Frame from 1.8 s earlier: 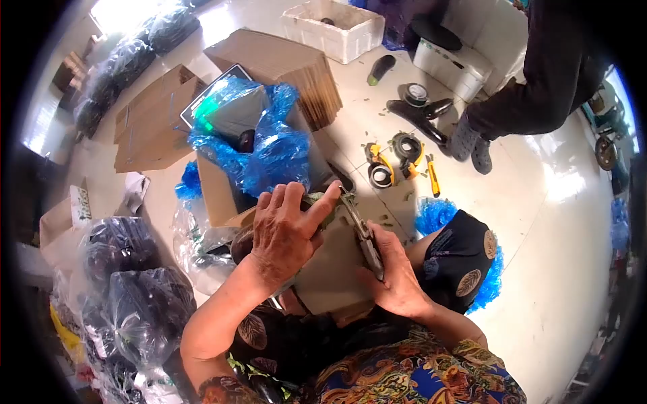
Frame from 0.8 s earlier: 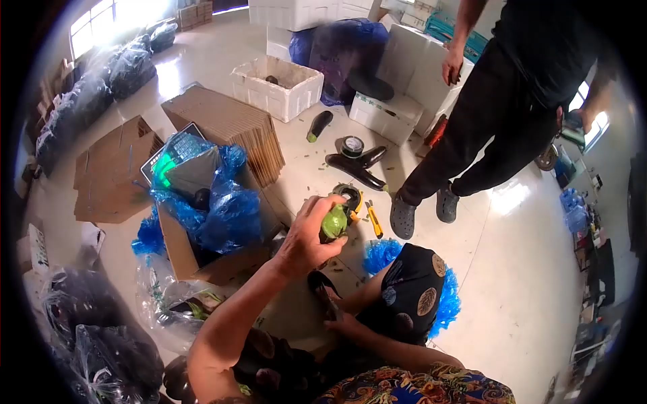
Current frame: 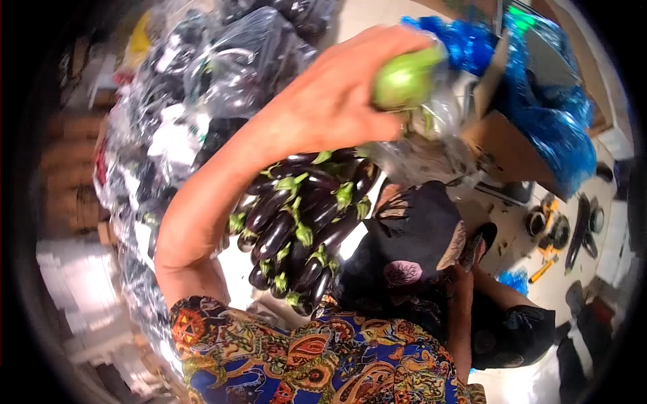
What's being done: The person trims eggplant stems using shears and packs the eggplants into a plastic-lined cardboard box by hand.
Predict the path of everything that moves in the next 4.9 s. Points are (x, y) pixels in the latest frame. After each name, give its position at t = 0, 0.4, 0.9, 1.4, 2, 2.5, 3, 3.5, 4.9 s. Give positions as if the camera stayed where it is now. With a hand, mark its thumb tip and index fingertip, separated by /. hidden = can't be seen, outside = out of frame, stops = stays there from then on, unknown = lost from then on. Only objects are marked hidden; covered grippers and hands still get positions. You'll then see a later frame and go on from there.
metal shears: (471, 252) hidden hidden hidden (457, 254) (460, 249) (471, 249) (471, 249) (507, 279)
purple eggplant with green cap: (392, 99) (219, 248) (293, 281) (300, 275) stops
purple eggplant with green cap: hidden hidden hidden hidden hidden hidden hidden (459, 111) (556, 201)
left hand: (396, 122)/(430, 65) (231, 239)/(228, 210) (290, 281)/(284, 257) (303, 260)/(283, 245) (291, 269)/(262, 258) (379, 157)/(389, 150) (429, 108)/(440, 104) (452, 105)/(449, 86) (551, 216)/(584, 208)
right hand: (455, 262)/(452, 259) (446, 262)/(441, 258) (447, 261)/(442, 259) (446, 266)/(444, 260) (444, 262)/(441, 260) (443, 259)/(445, 254) (459, 249)/(458, 250) (454, 258)/(459, 255) (490, 281)/(490, 276)

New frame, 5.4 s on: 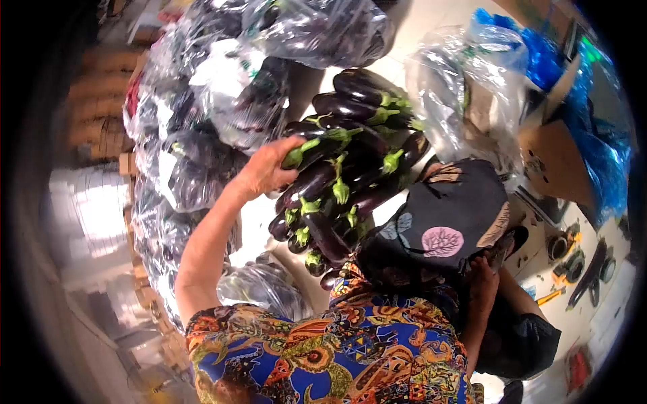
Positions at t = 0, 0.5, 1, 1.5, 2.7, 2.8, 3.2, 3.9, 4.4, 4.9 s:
metal shears: (517, 277) (506, 264) (494, 251) (501, 251) (544, 268) (556, 282) (555, 334) (548, 313) (547, 302) (546, 289)
purple eggplant with green cap: (280, 167) (258, 209) (266, 200) stops
purple eggplant with green cap: hidden hidden hidden (478, 110) (583, 153) (594, 187) (600, 275) (623, 205) (235, 179) (279, 245)
left hand: (295, 174)/(304, 145) (263, 215)/(261, 200) (263, 184)/(264, 172) (475, 113)/(490, 108) (573, 182)/(614, 158) (578, 211)/(621, 203) (581, 290)/(610, 298) unknown
right hand: (485, 259)/(483, 254) (479, 259)/(479, 254) (477, 259)/(476, 257) (484, 259)/(485, 258) (521, 276)/(546, 266) (533, 290)/(559, 280) (536, 333)/(562, 338) (537, 304)/(545, 299) (470, 252)/(474, 244) (463, 254)/(468, 246)

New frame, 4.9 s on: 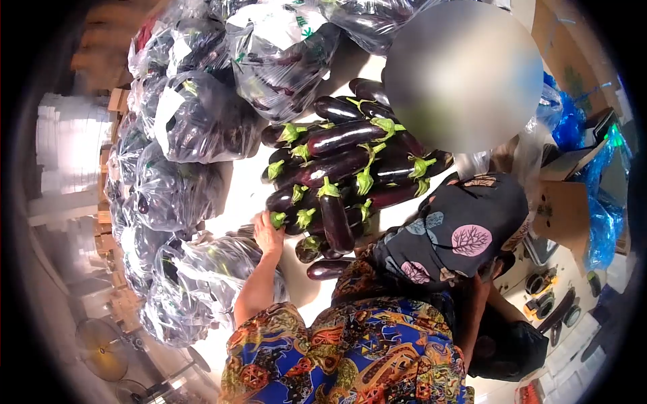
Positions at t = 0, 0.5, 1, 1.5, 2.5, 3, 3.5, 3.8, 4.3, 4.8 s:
metal shears: (560, 319) (564, 305) (546, 380) (526, 363) (493, 335) hidden hidden hidden hidden hidden
purple eggplant with green cap: (275, 220) (289, 176) hidden hidden hidden hidden hidden hidden hidden hidden
clear plastic bag: (521, 135) (521, 135) (521, 135) (518, 165) (456, 156) (508, 149) (497, 148) (511, 147) hidden hidden
left hand: (281, 228)/(266, 209) (283, 186)/(284, 166) (537, 232)/(557, 232) (503, 219)/(515, 222) (476, 96)/(477, 95) (501, 89)/(503, 90) (481, 145)/(487, 126) (481, 176)/(491, 161) unknown
right hand: (474, 269)/(475, 263) (522, 307)/(526, 297) (531, 366)/(526, 366) (483, 332)/(479, 340) (483, 325)/(481, 337) (561, 291)/(567, 279) (489, 188)/(485, 188) (505, 183)/(503, 176) (495, 223)/(494, 220) (484, 270)/(485, 266)

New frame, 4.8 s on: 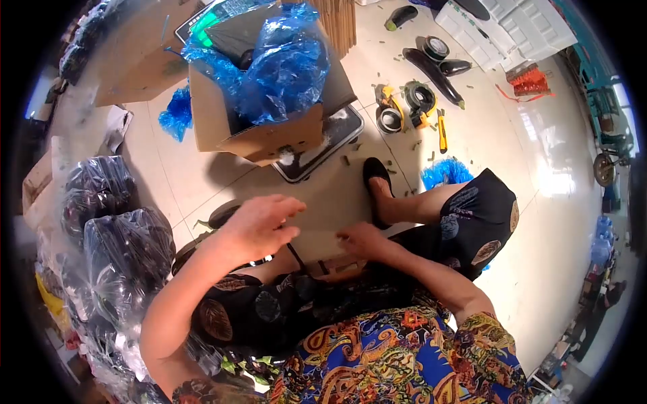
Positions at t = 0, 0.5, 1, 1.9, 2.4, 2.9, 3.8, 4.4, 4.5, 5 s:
open cardboard box: (258, 96) (258, 96) (258, 96) (258, 96) (258, 96) (258, 96) (260, 81) (295, 104) stops
blue plastic liner bag: (268, 66) (268, 66) (268, 66) (268, 66) (268, 66) (268, 66) (268, 66) (293, 87) (292, 78) (289, 84)
left hand: (293, 231)/(297, 207) (311, 230)/(320, 206) (309, 226)/(319, 202) (313, 221)/(329, 198) (277, 192)/(282, 171) (271, 255)/(267, 256) (178, 182)/(183, 180) (243, 140)/(242, 146) (221, 119)/(214, 120) (244, 131)/(250, 121)
right hand: (342, 242)/(341, 235) (358, 205)/(371, 193) (361, 210)/(369, 190) (384, 195)/(382, 181) (380, 203)/(379, 188) (405, 110)/(401, 106) (310, 55)/(305, 63) (360, 72)/(354, 75) (358, 55)/(352, 57) (383, 106)/(365, 100)

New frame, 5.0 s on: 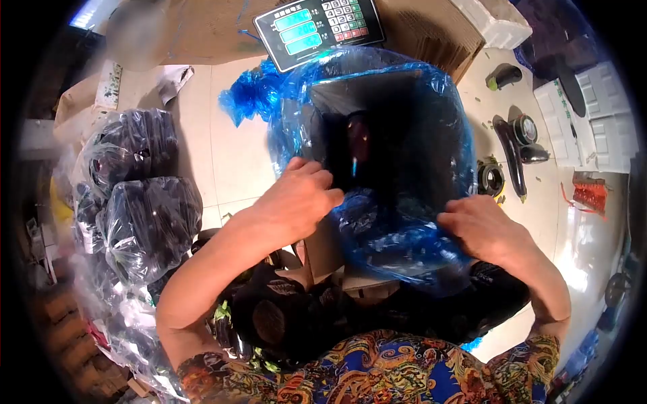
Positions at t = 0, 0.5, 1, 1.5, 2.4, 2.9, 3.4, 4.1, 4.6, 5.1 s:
open cardboard box: (379, 187) (379, 187) (379, 187) (379, 187) (379, 187) (368, 179) (366, 189) (376, 174) (373, 175) (382, 184)
blue plastic liner bag: (379, 172) (374, 204) (379, 215) (378, 220) (357, 190) (361, 185) (361, 201) (378, 183) (376, 189) (381, 214)
left hand: (312, 207)/(322, 197) (262, 264)/(275, 254) (277, 238)/(275, 230) (268, 273)/(275, 268) (261, 99)/(267, 108) (264, 90)/(263, 93) (304, 167)/(278, 137) (312, 190)/(303, 158) (259, 245)/(252, 214) (297, 279)/(309, 272)
right hand: (458, 241)/(445, 224) (494, 280)/(487, 277) (508, 281)/(505, 263) (396, 334)/(393, 330) (417, 168)/(419, 136) (425, 109)/(434, 79) (430, 128)/(445, 98) (432, 157)/(432, 132) (470, 248)/(462, 203) (446, 276)/(438, 263)

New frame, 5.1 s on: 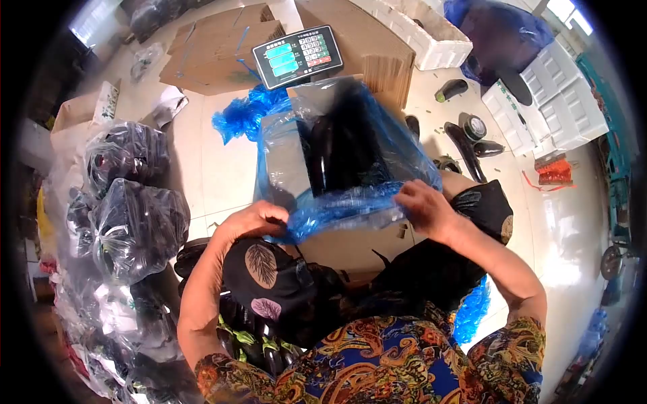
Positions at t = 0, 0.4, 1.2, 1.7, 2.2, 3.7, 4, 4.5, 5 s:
open cardboard box: (342, 162) (342, 162) (342, 162) (342, 162) (342, 162) (345, 134) (334, 136) (330, 127) (314, 163)
blue plastic liner bag: (344, 167) (350, 178) (351, 165) (354, 168) (353, 169) (340, 172) stops
glossy dark purple eggplant: (321, 151) (321, 151) (321, 151) (328, 147) (342, 128) (319, 146) (319, 146) (319, 146) hidden
left hand: (279, 235)/(289, 230) (300, 217)/(296, 225) (318, 141)/(305, 122) (341, 146)/(322, 118) (336, 145)/(346, 101) (330, 171)/(342, 147) (355, 178)/(366, 158) (365, 194)/(377, 161) (209, 184)/(205, 160)
right hand: (409, 215)/(396, 197) (409, 225)/(404, 216) (405, 191)/(407, 182) (425, 163)/(429, 167) (406, 166)/(411, 165) (419, 98)/(418, 93) (405, 110)/(402, 107) (397, 107)/(395, 102) (382, 173)/(374, 168)

